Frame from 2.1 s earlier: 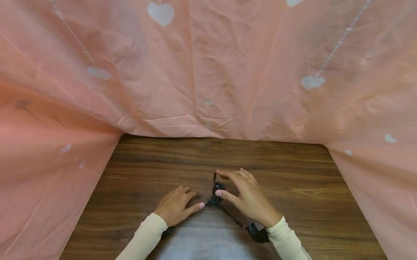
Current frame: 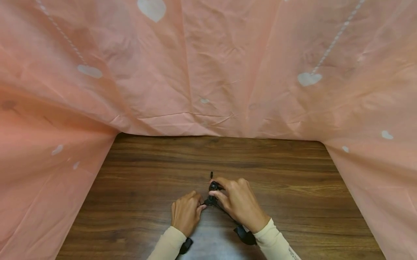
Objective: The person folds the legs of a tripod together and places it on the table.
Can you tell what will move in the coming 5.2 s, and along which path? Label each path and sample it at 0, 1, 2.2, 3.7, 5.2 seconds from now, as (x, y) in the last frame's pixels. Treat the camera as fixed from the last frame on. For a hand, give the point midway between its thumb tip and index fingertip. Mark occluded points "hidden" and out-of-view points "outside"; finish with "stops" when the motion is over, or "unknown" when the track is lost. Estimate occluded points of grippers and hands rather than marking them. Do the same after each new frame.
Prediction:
left hand: (208, 206) (209, 207) (211, 197) (210, 197) (221, 184)
right hand: (214, 188) (213, 188) (215, 186) (211, 187) (219, 208)

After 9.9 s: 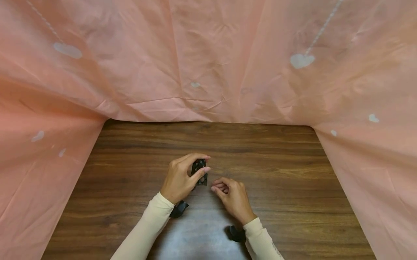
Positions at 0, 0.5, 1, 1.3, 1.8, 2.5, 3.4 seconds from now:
small black tripod: (200, 174) (197, 176) (197, 176) (196, 177) (194, 176) (189, 170) (195, 182)
left hand: (214, 164) (212, 164) (209, 164) (208, 164) (204, 160) (175, 159) (178, 181)
right hand: (216, 187) (210, 187) (204, 184) (201, 183) (194, 176) (205, 175) (215, 183)

